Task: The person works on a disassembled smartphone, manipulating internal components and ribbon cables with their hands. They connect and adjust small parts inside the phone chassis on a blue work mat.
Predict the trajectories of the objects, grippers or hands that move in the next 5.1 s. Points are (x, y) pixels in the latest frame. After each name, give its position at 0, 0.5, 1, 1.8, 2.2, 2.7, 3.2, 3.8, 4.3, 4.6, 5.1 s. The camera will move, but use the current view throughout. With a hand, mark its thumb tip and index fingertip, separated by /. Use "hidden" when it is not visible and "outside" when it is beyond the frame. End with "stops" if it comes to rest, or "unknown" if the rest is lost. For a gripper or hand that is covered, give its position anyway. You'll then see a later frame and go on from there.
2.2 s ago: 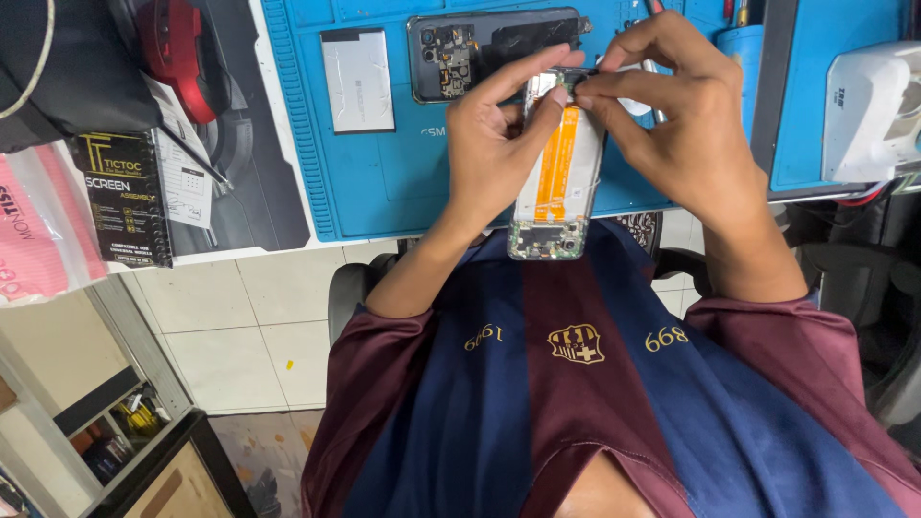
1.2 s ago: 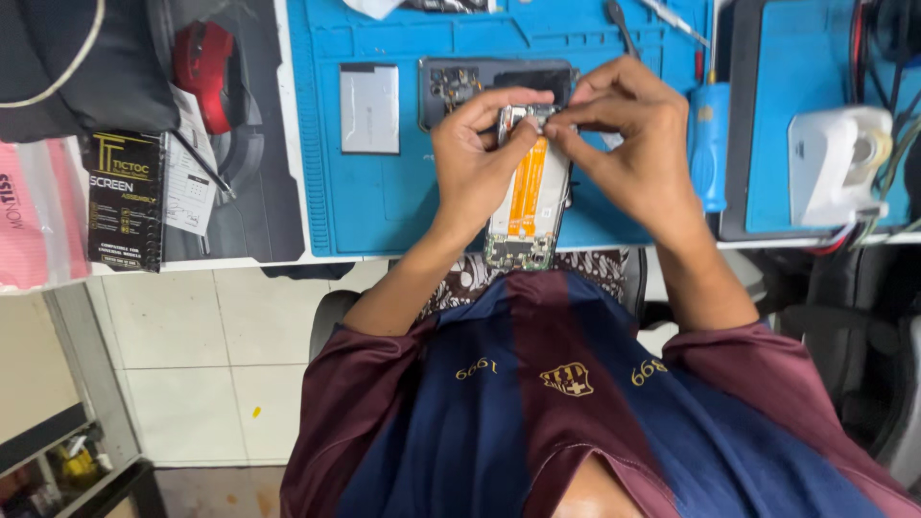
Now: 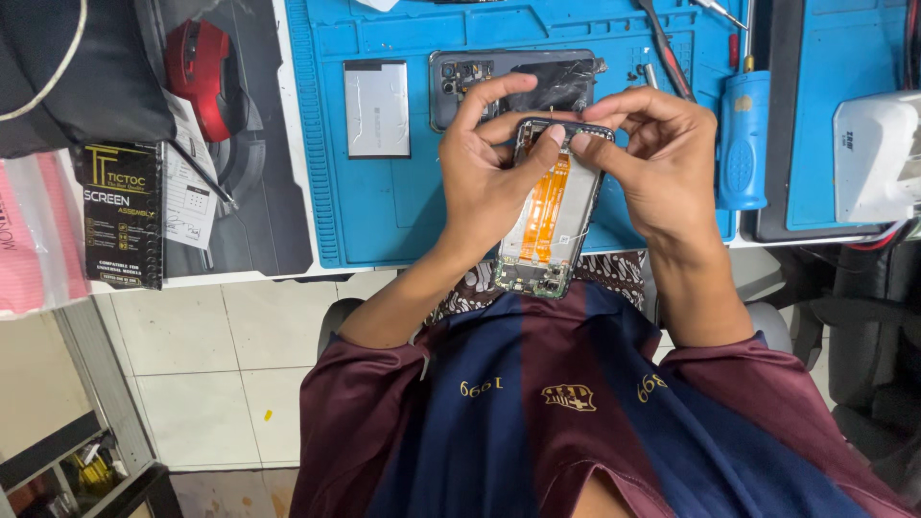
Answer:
open phone chassis with orange ribbon cables: (551, 209) (556, 201) (556, 202) (554, 199) (551, 199) (554, 193) (559, 187) (559, 183) (563, 190) (560, 192) (555, 206)
small green circuit board: (570, 137) (571, 134) (567, 134) (567, 134) (568, 139) (573, 121) (574, 117) (573, 117) (576, 118) stops
left hand: (557, 136)/(531, 81) (561, 132)/(535, 79) (556, 138)/(542, 86) (560, 142)/(539, 99) (558, 145)/(541, 106) (557, 131)/(555, 94) (558, 126)/(556, 89) (557, 127)/(553, 82) (558, 128)/(558, 82) (558, 129)/(561, 87) (562, 135)/(567, 82)
right hand: (577, 141)/(586, 111) (578, 136)/(586, 104) (576, 136)/(590, 106) (577, 142)/(591, 105) (573, 140)/(587, 114) (584, 133)/(590, 89) (583, 151)/(594, 118) (592, 163)/(589, 124) (585, 146)/(593, 115) (585, 131)/(597, 110) (588, 134)/(596, 120)

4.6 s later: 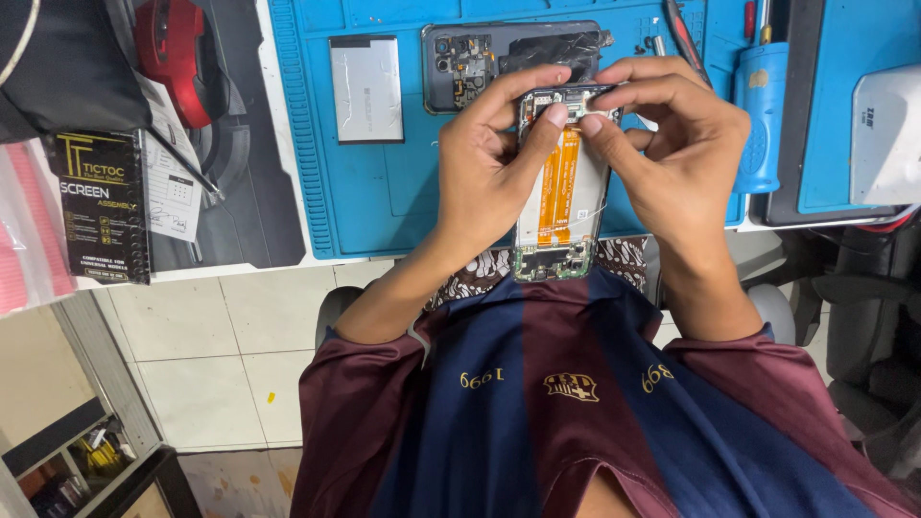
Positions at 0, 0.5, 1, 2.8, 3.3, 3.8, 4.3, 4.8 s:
open phone chassis with orange ribbon cables: (563, 184) (557, 199) (563, 184) (462, 156) (429, 145) (434, 147) (502, 191) (516, 176)
small green circuit board: (580, 107) (582, 111) (646, 71) (572, 133) stops
left hand: (560, 115)/(563, 68) (565, 122)/(570, 63) (557, 119)/(558, 62) (460, 87)/(484, 57) (430, 84)/(447, 39) (438, 80)/(462, 38) (499, 150)/(523, 112) (503, 159)/(519, 111)
right hand: (590, 117)/(603, 94) (593, 121)/(603, 106) (661, 66)/(664, 59) unknown

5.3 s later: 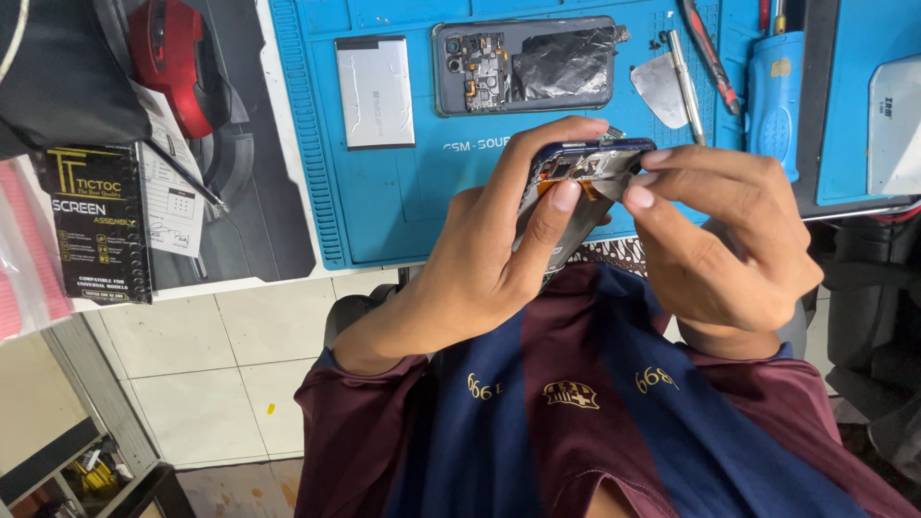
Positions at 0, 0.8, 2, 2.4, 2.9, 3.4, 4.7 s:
open phone chassis with orange ribbon cables: (581, 201) (584, 193) (583, 191) (591, 205) (587, 180) stops
thin gray pry pick: (614, 186) (605, 186) (601, 190) (691, 193) (644, 143) (622, 141) (623, 143)
right hand: (630, 184)/(626, 185) (613, 190)/(617, 187) (593, 214)/(612, 207) (687, 181)/(728, 182) (642, 135)/(665, 136) (629, 125)/(649, 124) (635, 128)/(651, 115)

